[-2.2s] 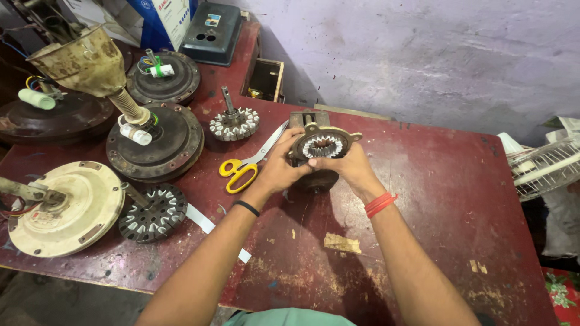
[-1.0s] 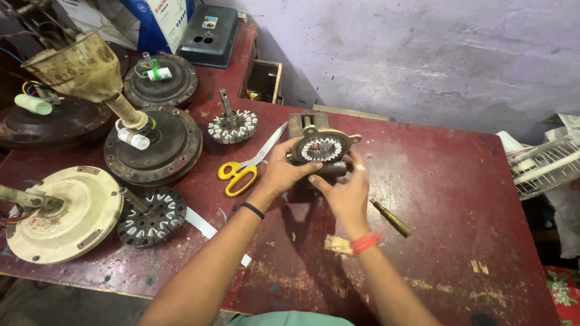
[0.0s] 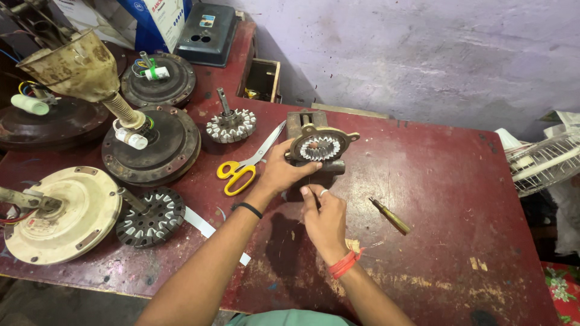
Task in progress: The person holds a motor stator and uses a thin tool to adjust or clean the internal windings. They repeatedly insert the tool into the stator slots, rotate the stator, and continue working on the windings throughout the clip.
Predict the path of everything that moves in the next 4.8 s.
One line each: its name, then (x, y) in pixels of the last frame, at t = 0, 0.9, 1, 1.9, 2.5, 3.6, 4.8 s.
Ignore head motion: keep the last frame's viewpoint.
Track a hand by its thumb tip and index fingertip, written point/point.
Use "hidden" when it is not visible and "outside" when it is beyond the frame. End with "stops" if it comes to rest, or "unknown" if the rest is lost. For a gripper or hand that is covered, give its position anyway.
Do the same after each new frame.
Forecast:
left hand: (319, 166)/(315, 145) (309, 163)/(312, 145) (308, 164)/(312, 145) (318, 177)/(314, 180) (312, 180)/(312, 189) (295, 124)/(296, 131) (314, 141)/(314, 144)
right hand: (304, 189)/(302, 191) (326, 172)/(340, 160) (323, 169)/(350, 148) (318, 170)/(313, 137) (318, 169)/(314, 139) (318, 166)/(319, 133) (317, 166)/(320, 135)

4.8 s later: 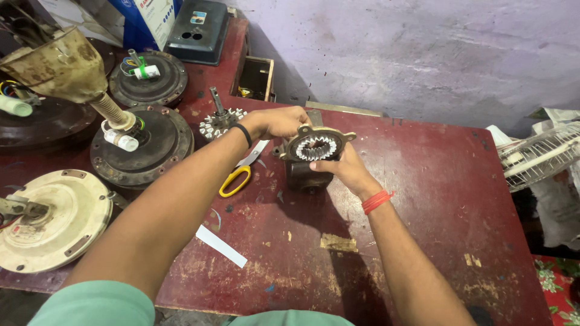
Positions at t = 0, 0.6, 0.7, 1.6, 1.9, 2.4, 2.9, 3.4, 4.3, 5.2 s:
left hand: (309, 141)/(309, 144) (311, 142)/(310, 144) (309, 141)/(309, 144) (311, 174)/(297, 177) (310, 176)/(306, 179) (302, 181)/(300, 187) (302, 189)/(298, 195) (313, 168)/(308, 140) (308, 161)/(309, 148) (313, 164)/(310, 149)
right hand: (313, 167)/(316, 135) (314, 167)/(315, 134) (314, 167)/(315, 135) (313, 166)/(314, 141) (314, 167)/(312, 144) (315, 168)/(310, 146) (314, 168)/(310, 146) (317, 169)/(315, 142) (322, 171)/(333, 161) (314, 176)/(316, 168)

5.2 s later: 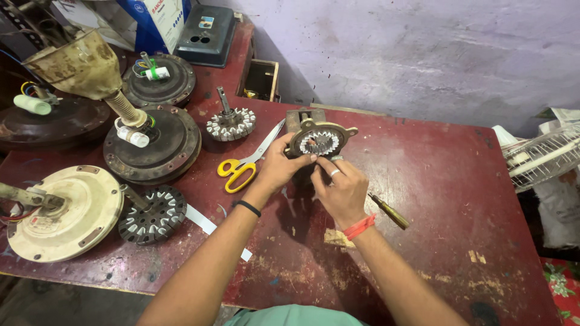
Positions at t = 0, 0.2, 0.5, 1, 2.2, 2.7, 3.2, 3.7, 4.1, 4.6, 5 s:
thin copper wire: hidden hidden hidden hidden hidden hidden (307, 168) (311, 180) (311, 180) (310, 165) (310, 154)
left hand: (315, 158)/(312, 143) (316, 159)/(314, 142) (314, 160)/(314, 140) (314, 158)/(315, 141) (313, 158)/(312, 140) (315, 158)/(314, 141) (313, 159)/(313, 143) (313, 161)/(311, 144) (299, 155)/(288, 139) (314, 203)/(324, 212) (308, 152)/(314, 167)
right hand: (316, 168)/(318, 159) (318, 167)/(319, 161) (325, 158)/(328, 157) (322, 156)/(326, 158) (321, 156)/(332, 128) (324, 163)/(343, 129) (304, 174)/(305, 175) (340, 295)/(335, 287) (336, 188)/(329, 172) (315, 178)/(313, 168) (322, 166)/(320, 162)

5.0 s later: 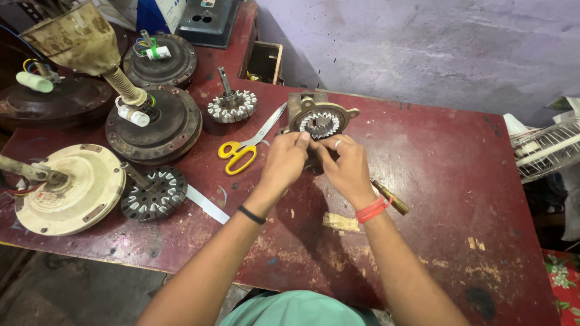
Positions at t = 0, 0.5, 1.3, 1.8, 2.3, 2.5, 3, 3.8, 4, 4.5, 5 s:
thin copper wire: (308, 134) (315, 135) (312, 139) (316, 134) (316, 133) (317, 133) hidden hidden hidden (305, 152) hidden
left hand: (306, 132)/(313, 148) (314, 145)/(320, 158) (306, 135)/(314, 149) (311, 134)/(317, 152) (310, 135)/(317, 157) (310, 135)/(317, 156) (310, 132)/(320, 155) (311, 141)/(319, 157) (309, 144)/(317, 162) (303, 159)/(311, 177) (317, 135)/(286, 125)
right hand: (320, 147)/(318, 143) (319, 136)/(322, 136) (319, 144)/(325, 140) (319, 140)/(321, 134) (321, 133)/(337, 131) (322, 134)/(342, 128) (335, 135)/(334, 108) (320, 143)/(313, 112) (317, 143)/(313, 109) (319, 143)/(315, 113) (324, 141)/(318, 116)

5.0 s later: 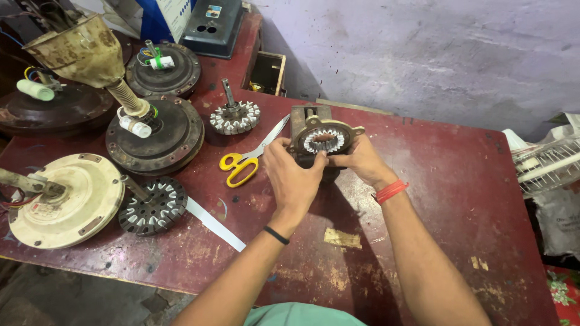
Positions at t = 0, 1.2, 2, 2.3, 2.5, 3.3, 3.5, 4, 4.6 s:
left hand: (322, 154)/(290, 143) (314, 155)/(312, 133) (316, 159)/(315, 136) (315, 167)/(293, 139) (317, 173)/(293, 159) (312, 162)/(320, 177) (312, 152)/(321, 165) (322, 155)/(329, 172) (316, 163)/(321, 181)

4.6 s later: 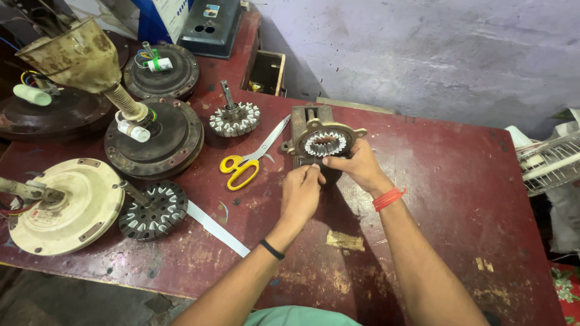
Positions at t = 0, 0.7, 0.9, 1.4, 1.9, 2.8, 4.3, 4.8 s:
left hand: (316, 166)/(322, 184) (315, 167)/(292, 145) (321, 158)/(308, 135) (318, 157)/(314, 137) (317, 156)/(315, 139) (318, 156)/(308, 146) (318, 158)/(318, 143) (317, 158)/(316, 143)
right hand: (325, 161)/(322, 137) (324, 162)/(322, 137) (324, 161)/(321, 139) (323, 157)/(322, 136) (342, 124)/(333, 125) (325, 136)/(322, 138) (337, 157)/(340, 153) (328, 152)/(334, 158)

